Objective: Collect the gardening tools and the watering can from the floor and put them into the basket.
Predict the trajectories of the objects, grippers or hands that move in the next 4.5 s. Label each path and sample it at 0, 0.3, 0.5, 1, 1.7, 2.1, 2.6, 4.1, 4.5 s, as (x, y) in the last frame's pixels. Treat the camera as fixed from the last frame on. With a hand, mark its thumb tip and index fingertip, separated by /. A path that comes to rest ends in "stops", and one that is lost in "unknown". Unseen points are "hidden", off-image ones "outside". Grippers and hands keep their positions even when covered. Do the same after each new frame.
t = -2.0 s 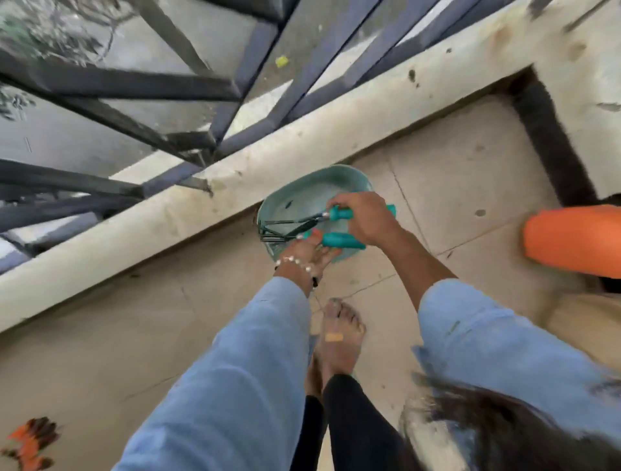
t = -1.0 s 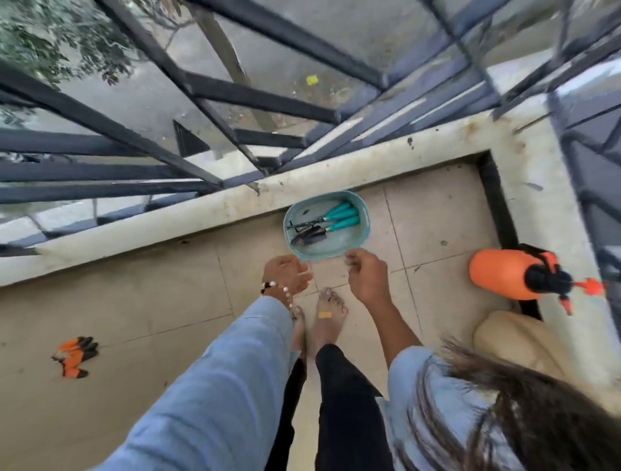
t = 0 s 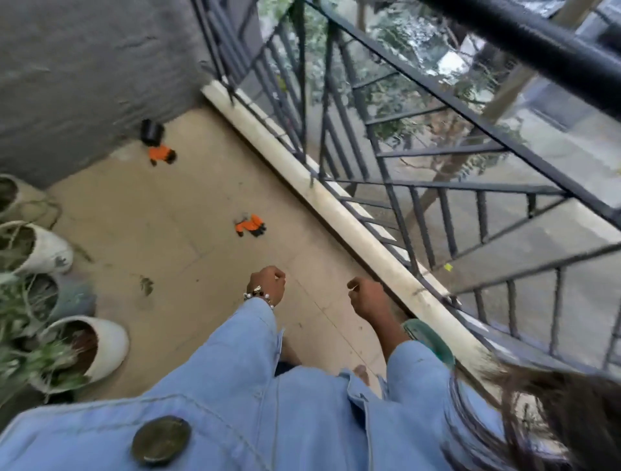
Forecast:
orange and grey gardening glove: (250, 225) (250, 225) (250, 225) (250, 225) (247, 225) (224, 201) (132, 131) (123, 167) (91, 129)
orange and grey gardening glove: (161, 154) (161, 154) (161, 154) (161, 154) (161, 154) (161, 154) (161, 154) (153, 152) (115, 119)
left hand: (278, 280)/(281, 281) (211, 262)/(218, 261) (195, 250)/(201, 249) (183, 195)/(188, 195) (212, 221)/(215, 222) (207, 203)/(205, 196) (130, 132)/(129, 136) (117, 165)/(119, 165) (85, 124)/(87, 123)
right hand: (351, 293)/(347, 287) (285, 252)/(283, 250) (258, 227)/(256, 226) (241, 182)/(243, 183) (250, 221)/(258, 220) (224, 198)/(224, 196) (124, 109)/(127, 106) (163, 156)/(163, 154) (123, 119)/(121, 122)

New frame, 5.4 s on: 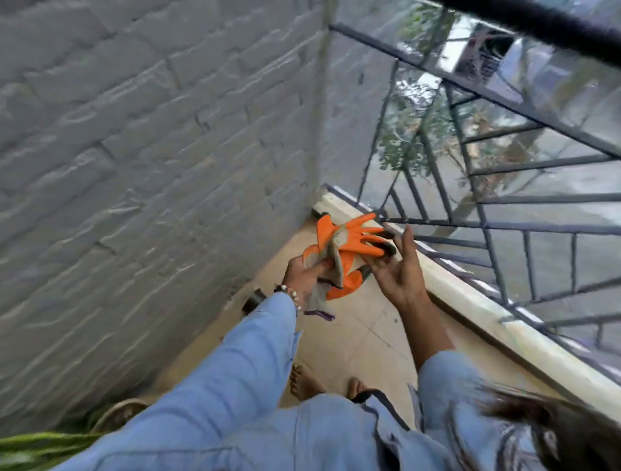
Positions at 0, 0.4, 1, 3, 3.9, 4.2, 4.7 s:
orange and grey gardening glove: (335, 282) (460, 369) outside outside outside outside outside
orange and grey gardening glove: (347, 242) (487, 344) outside outside outside outside outside
left hand: (334, 267)/(334, 261) (493, 363)/(470, 345) outside outside/(615, 455) outside outside outside
right hand: (401, 227)/(380, 230) (503, 340)/(501, 346) outside outside outside outside outside

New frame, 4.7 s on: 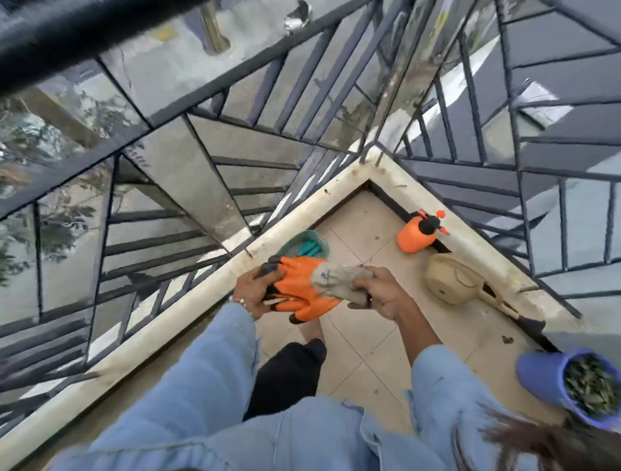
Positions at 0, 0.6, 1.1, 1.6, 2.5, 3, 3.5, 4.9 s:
orange and grey gardening glove: (303, 305) (304, 259) (297, 258) (297, 258) hidden hidden hidden hidden
orange and grey gardening glove: (312, 282) (308, 254) (298, 255) stops
left hand: (286, 270)/(282, 266) (288, 245)/(285, 246) (282, 254)/(277, 255) (288, 256)/(291, 251) outside outside outside outside
right hand: (351, 285)/(347, 272) (333, 240)/(327, 230) (319, 253)/(317, 244) (324, 238)/(316, 233) (224, 432)/(218, 426) outside outside outside

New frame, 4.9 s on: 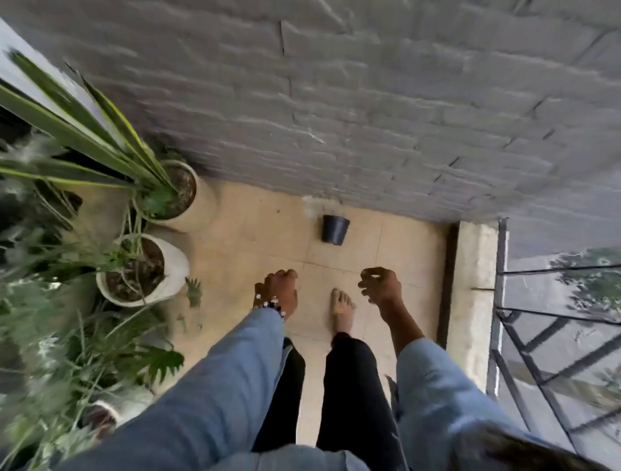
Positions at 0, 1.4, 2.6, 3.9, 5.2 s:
small black plastic pot: (335, 229) (298, 250) outside outside outside
left hand: (290, 286)/(294, 271) (273, 264)/(275, 262) outside outside outside
right hand: (364, 275)/(361, 277) (316, 241)/(313, 230) outside outside outside

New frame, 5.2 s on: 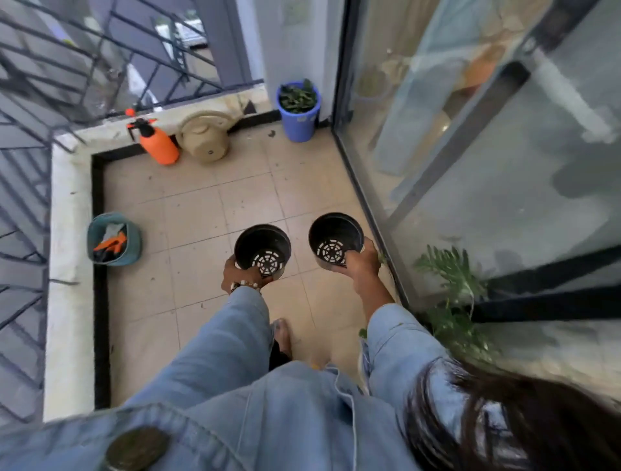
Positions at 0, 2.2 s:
small black plastic pot: (336, 240) (110, 284)
small black plastic pot: (263, 253) (111, 321)
left hand: (259, 268)/(236, 256) (118, 315)/(116, 326)
right hand: (350, 259)/(356, 238) (120, 278)/(113, 273)

